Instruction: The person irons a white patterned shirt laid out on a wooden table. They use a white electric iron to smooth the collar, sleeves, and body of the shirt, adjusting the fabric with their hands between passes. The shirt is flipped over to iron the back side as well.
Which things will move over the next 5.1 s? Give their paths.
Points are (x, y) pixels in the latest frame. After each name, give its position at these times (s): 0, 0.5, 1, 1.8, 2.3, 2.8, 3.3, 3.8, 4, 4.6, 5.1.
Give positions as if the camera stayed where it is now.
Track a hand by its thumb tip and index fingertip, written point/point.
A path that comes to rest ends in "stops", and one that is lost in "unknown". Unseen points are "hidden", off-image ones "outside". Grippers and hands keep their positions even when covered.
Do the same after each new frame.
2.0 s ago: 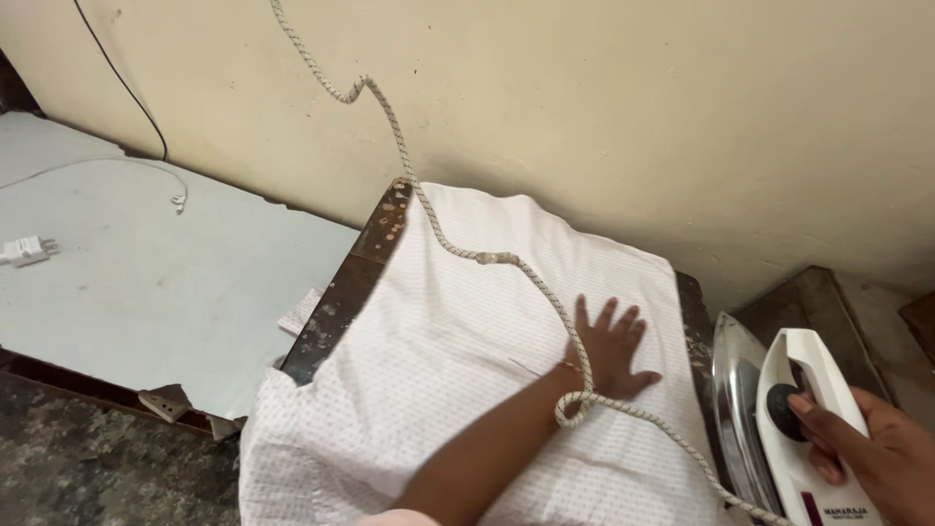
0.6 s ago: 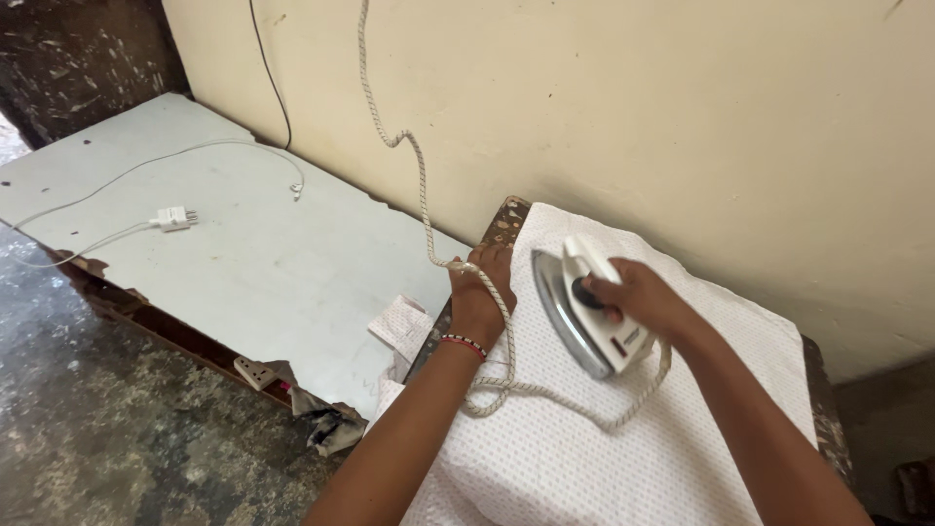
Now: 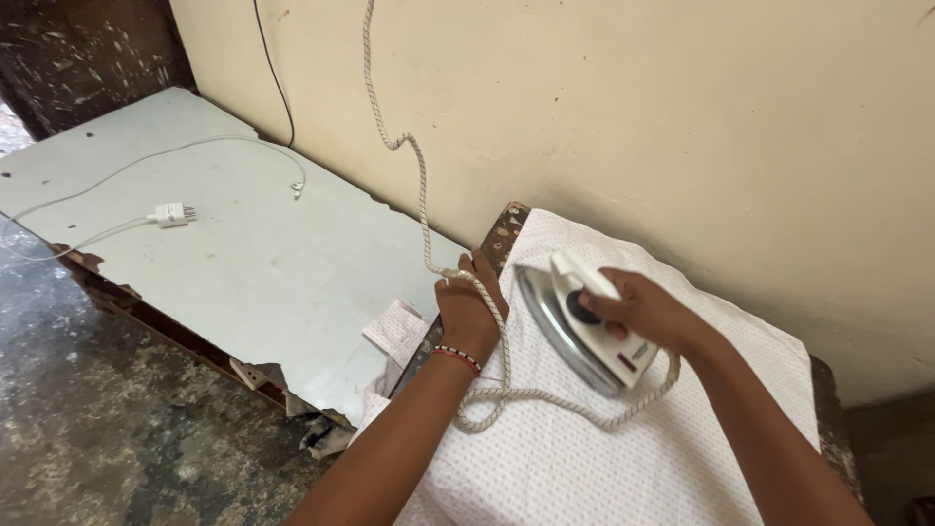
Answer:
white electric iron with braided cord: (587, 323) (591, 294) (581, 274) (601, 274) (641, 310) (690, 393) (612, 341) (601, 278) (566, 279) (557, 277) (619, 272)
white patterned shirt: (614, 413) (614, 413) (614, 413) (614, 413) (597, 415) (609, 441) (604, 413) stops
left hand: (487, 283)/(470, 248) (498, 270)/(472, 249) (505, 278)/(472, 249) (501, 279)/(482, 279) (570, 334)/(534, 258) (569, 417)/(540, 341) (525, 288)/(501, 249) (520, 291)/(497, 247) stops
right hand: (579, 303)/(580, 301) (587, 275)/(593, 278) (578, 256)/(576, 253) (600, 250)/(608, 262) (640, 282)/(655, 302) (679, 354)/(690, 374) (604, 307)/(617, 326) (595, 248)/(606, 267) (562, 250)/(570, 269) (551, 253)/(554, 256) (617, 241)/(624, 259)

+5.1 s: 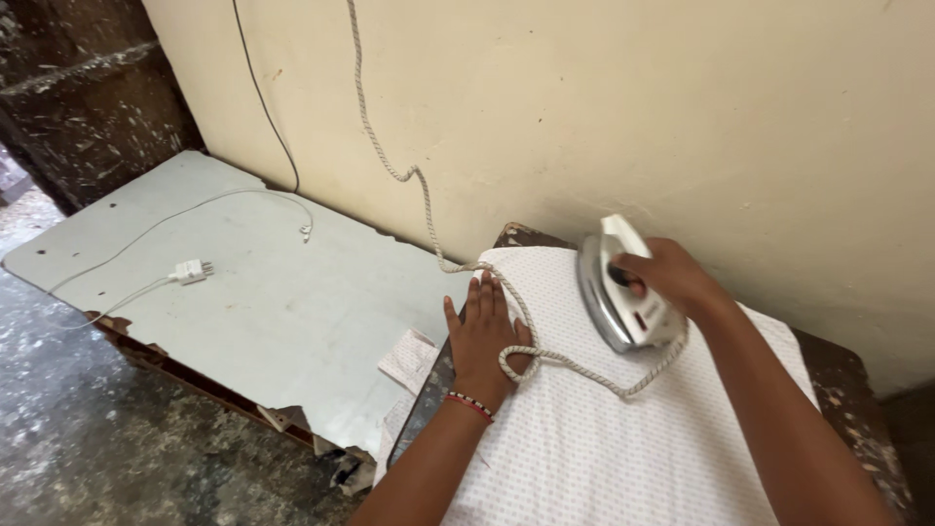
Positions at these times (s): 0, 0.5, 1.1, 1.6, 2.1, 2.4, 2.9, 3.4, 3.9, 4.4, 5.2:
white electric iron with braided cord: (622, 288) (751, 398) (786, 371) (840, 428) (774, 392) (737, 347) (801, 364) (870, 414) (781, 467) (798, 418) (907, 499)
left hand: (520, 323)/(491, 277) (634, 361)/(611, 318) (639, 357)/(646, 327) (631, 356)/(645, 327) (629, 356)/(641, 328) (631, 355)/(643, 326) (633, 358)/(647, 328) (635, 359)/(647, 327) (625, 356)/(638, 325) stops
right hand: (615, 258)/(625, 275) (741, 364)/(760, 384) (791, 344)/(792, 357) (847, 403)/(855, 420) (770, 367)/(773, 378) (735, 321)/(740, 331) (804, 336)/(810, 350) (873, 387)/(883, 410) (772, 432)/(773, 441) (798, 392)/(808, 407) (906, 470)/(919, 494)

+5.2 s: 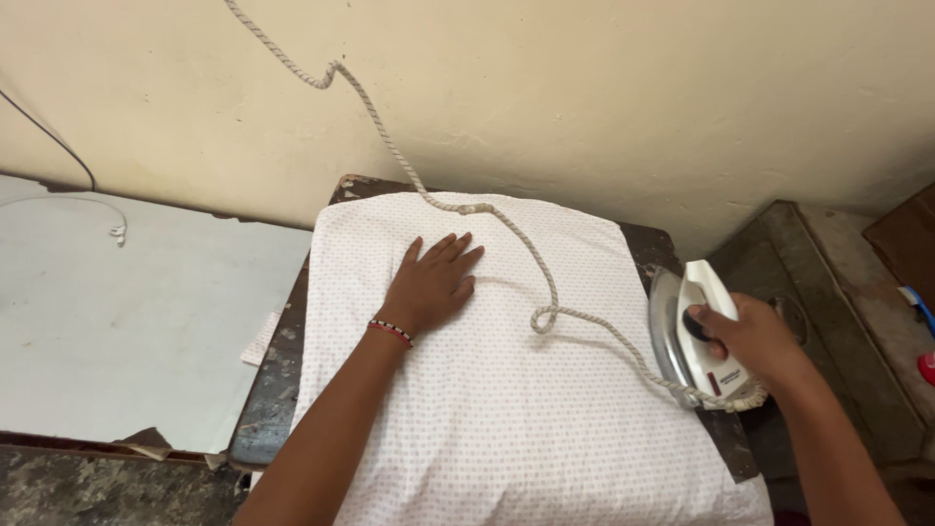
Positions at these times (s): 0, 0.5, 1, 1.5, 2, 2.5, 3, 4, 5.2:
white electric iron with braided cord: (698, 336) (607, 388) (654, 363) (679, 365) (683, 358) (642, 355) (600, 355) (616, 342) (660, 341)
white patterned shirt: (494, 365) (494, 365) (494, 365) (494, 365) (500, 341) (504, 342) (484, 341) (476, 348) (476, 348)
left hand: (469, 281)/(478, 249) (469, 281)/(476, 248) (467, 283)/(476, 251) (552, 341)/(543, 290) (560, 294)/(557, 253) (545, 260)/(544, 226) (426, 249)/(401, 208) (463, 276)/(447, 239) (461, 306)/(454, 264)
right hand: (695, 314)/(706, 329) (591, 362)/(603, 374) (648, 336)/(657, 354) (671, 334)/(687, 356) (675, 329)/(693, 351) (630, 323)/(646, 339) (585, 327)/(613, 355) (603, 311)/(617, 331) (651, 313)/(663, 333)

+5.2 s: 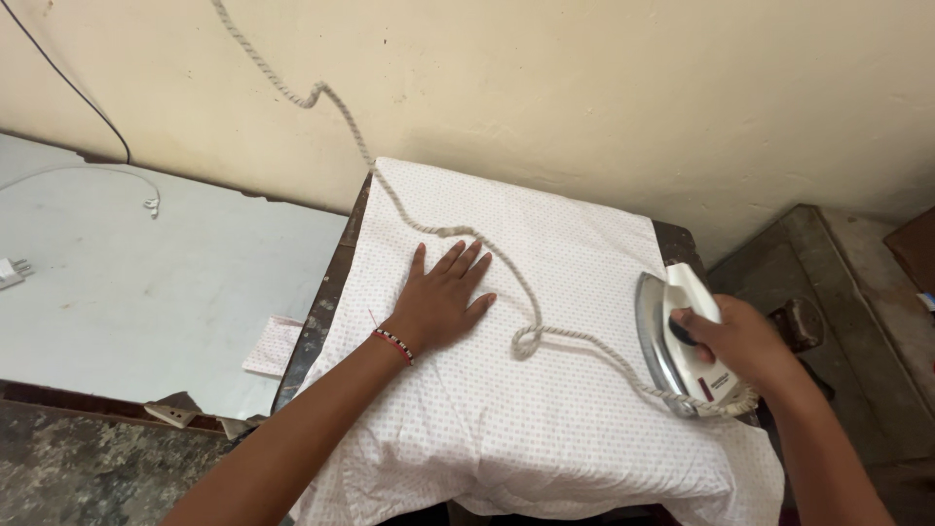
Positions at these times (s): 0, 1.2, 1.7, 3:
white electric iron with braided cord: (687, 343) (665, 352) (482, 308) (425, 403)
left hand: (491, 296)/(485, 254) (391, 284)/(371, 232) (343, 303)/(325, 262) (335, 304)/(328, 258)
right hand: (679, 315)/(690, 336) (655, 318)/(673, 337) (466, 281)/(485, 289) (398, 389)/(419, 387)

